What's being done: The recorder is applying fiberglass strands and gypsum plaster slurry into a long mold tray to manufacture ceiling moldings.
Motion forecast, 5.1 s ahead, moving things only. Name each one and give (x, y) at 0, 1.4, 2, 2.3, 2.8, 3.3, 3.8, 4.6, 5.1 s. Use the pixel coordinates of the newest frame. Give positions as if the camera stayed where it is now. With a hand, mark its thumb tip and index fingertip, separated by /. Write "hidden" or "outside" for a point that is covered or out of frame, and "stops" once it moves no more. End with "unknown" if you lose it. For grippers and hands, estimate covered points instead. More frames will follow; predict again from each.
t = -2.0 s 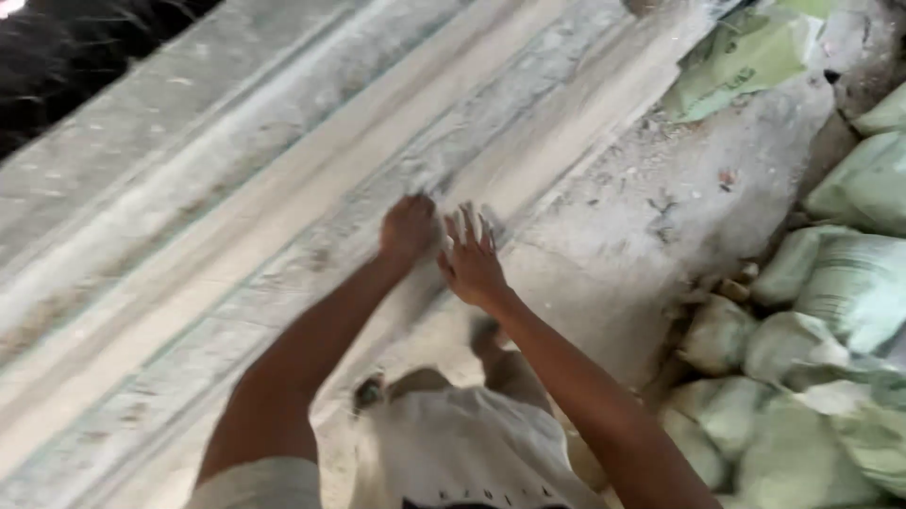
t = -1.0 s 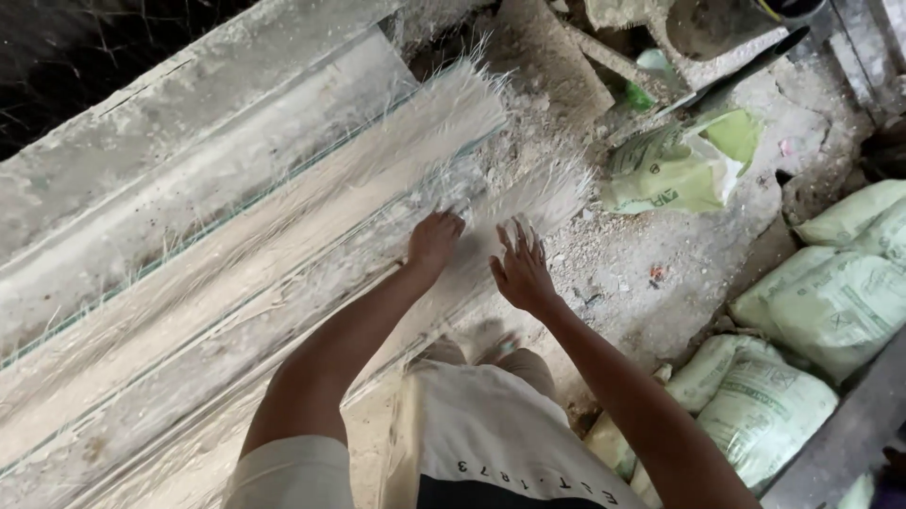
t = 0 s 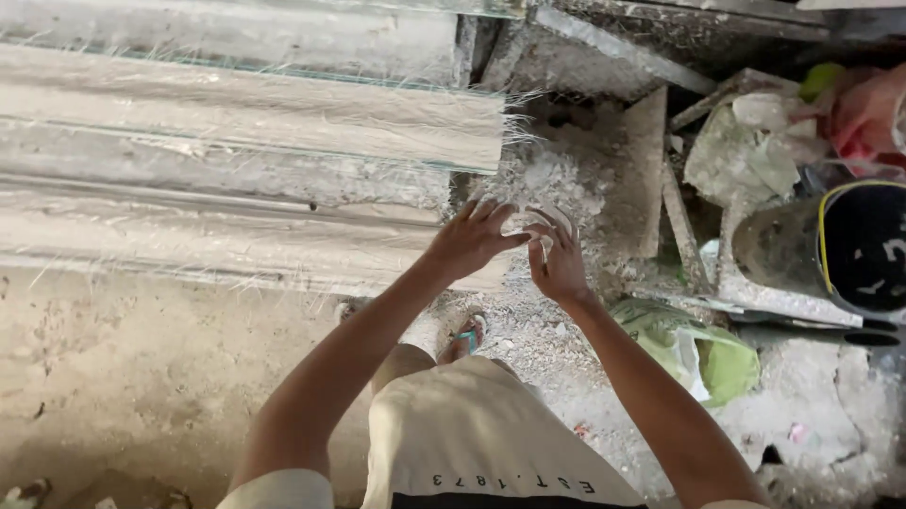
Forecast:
left hand: (500, 238)/(529, 233) (517, 270)/(527, 240) (488, 260)/(486, 243) (484, 262)/(480, 247) (495, 299)/(487, 270) (502, 315)/(496, 288) (499, 328)/(471, 305) (409, 320)/(386, 306) (331, 321)/(306, 319)
right hand: (533, 241)/(528, 224) (540, 247)/(551, 241) (566, 260)/(568, 256) (497, 270)/(494, 249) (510, 265)/(509, 258) (508, 260)/(549, 245) (523, 269)/(529, 252) (404, 297)/(378, 259) (314, 303)/(280, 285)

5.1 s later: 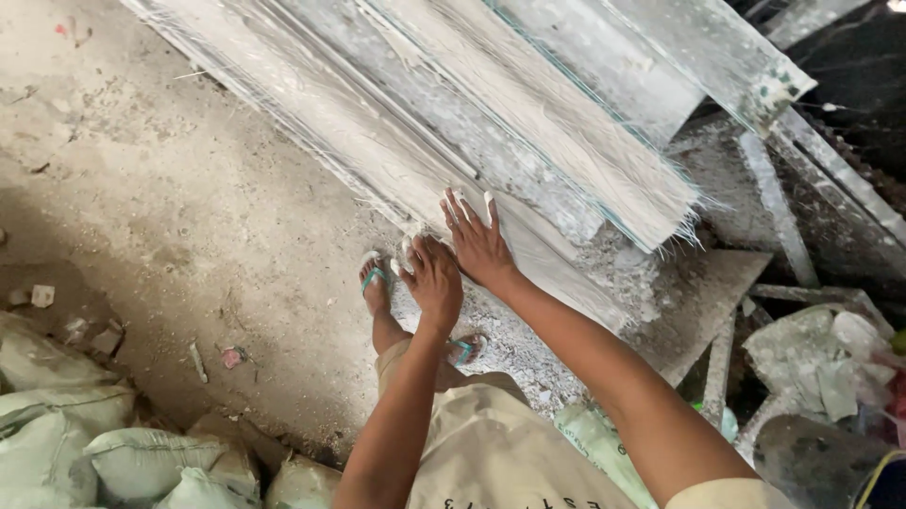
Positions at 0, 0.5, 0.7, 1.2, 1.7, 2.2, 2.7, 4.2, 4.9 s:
left hand: (446, 258)/(426, 240) (403, 227)/(386, 202) (368, 207)/(353, 181) (289, 127)/(273, 95) (204, 36)/(186, 5) outside outside outside outside
right hand: (453, 236)/(444, 202) (393, 200)/(388, 160) (364, 172)/(347, 136) (283, 97)/(266, 55) outside outside outside outside outside

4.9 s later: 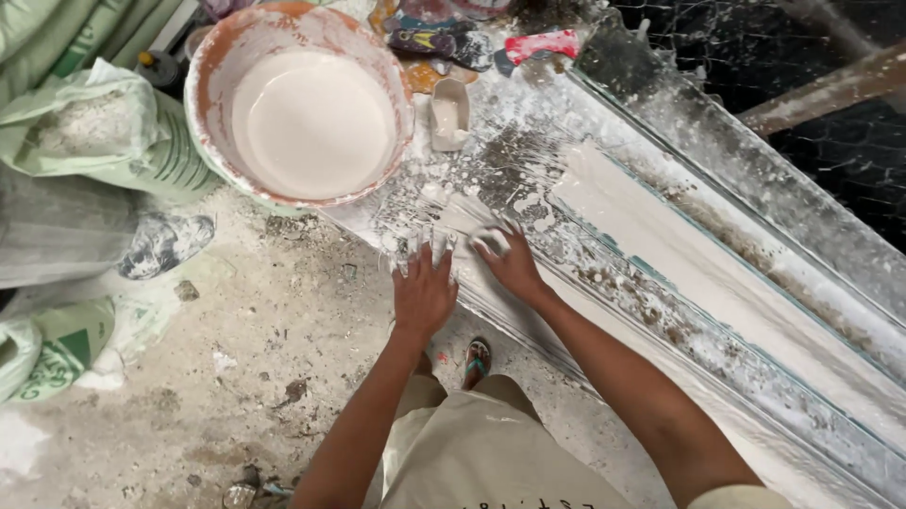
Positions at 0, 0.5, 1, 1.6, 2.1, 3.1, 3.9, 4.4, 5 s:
left hand: (453, 281)/(443, 248) (459, 258)/(448, 224) (575, 186)/(577, 155) (579, 155)/(586, 154) (549, 130)/(575, 144) (701, 265)/(731, 272) outside outside outside
right hand: (474, 245)/(479, 235) (606, 311)/(603, 306) (762, 259)/(728, 269) (627, 190)/(631, 166) (617, 219)/(633, 224) (748, 319)/(781, 320) outside outside outside

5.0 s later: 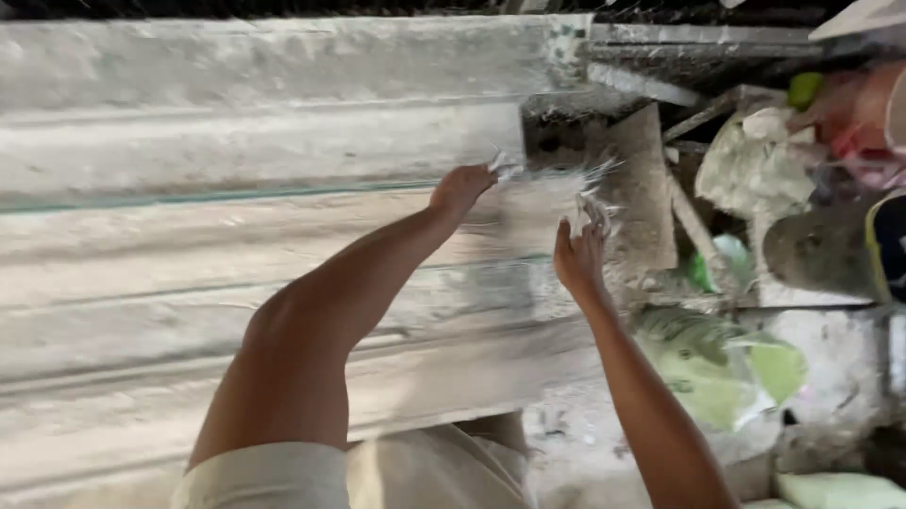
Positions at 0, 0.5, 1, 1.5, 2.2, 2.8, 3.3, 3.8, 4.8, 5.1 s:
left hand: (472, 178)/(488, 168) (592, 182)/(613, 166) (441, 193)/(418, 171) (589, 229)/(572, 194) (581, 203)/(575, 191) (565, 214)/(548, 197) (571, 242)/(571, 221) (552, 249)/(543, 229) (450, 335)/(428, 330) (401, 336)/(380, 333)
right hand: (557, 222)/(572, 225) (631, 162)/(628, 146) (563, 178)/(570, 164) (567, 167)/(571, 174) (642, 198)/(638, 195) (569, 209)/(568, 204) (572, 199)/(573, 185) (581, 208)/(589, 192) (427, 316)/(389, 294) (379, 313)/(343, 292)

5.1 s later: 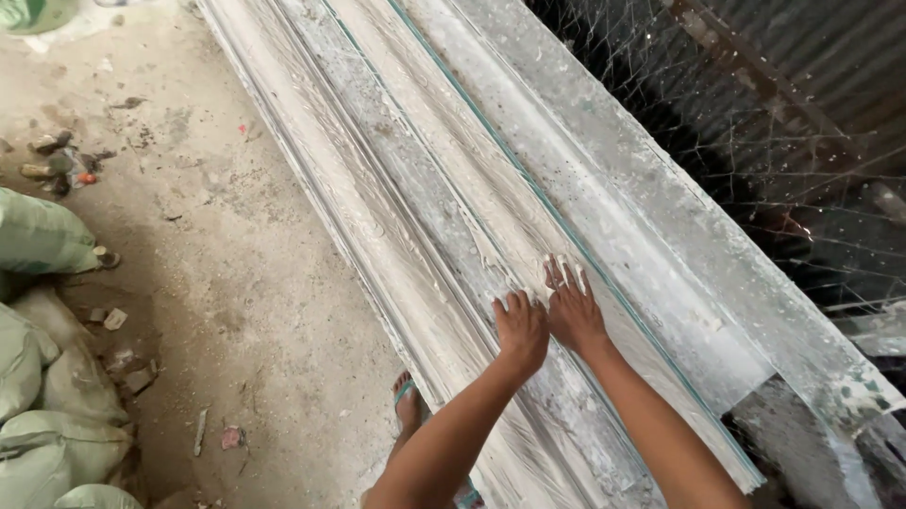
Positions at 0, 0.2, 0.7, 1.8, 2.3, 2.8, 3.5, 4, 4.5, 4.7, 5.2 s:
left hand: (537, 325)/(530, 309) (528, 294)/(525, 277) (481, 210)/(479, 196) (382, 39)/(383, 28) outside outside outside outside outside outside outside
right hand: (545, 302)/(551, 270) (533, 273)/(544, 243) (486, 193)/(495, 158) (390, 27)/outside outside outside outside outside outside outside outside

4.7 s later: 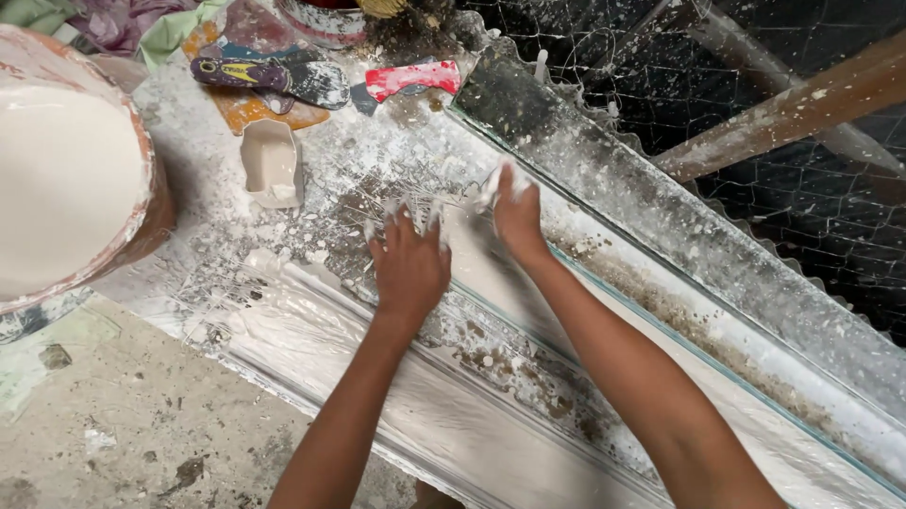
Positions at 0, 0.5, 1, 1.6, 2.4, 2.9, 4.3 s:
left hand: (441, 243)/(428, 213) (421, 280)/(396, 249) (458, 323)/(433, 289) (621, 466)/(589, 425) outside outside outside
right hand: (491, 170)/(488, 181) (464, 178)/(465, 175) (502, 236)/(495, 200) (681, 355)/(665, 317) outside outside outside

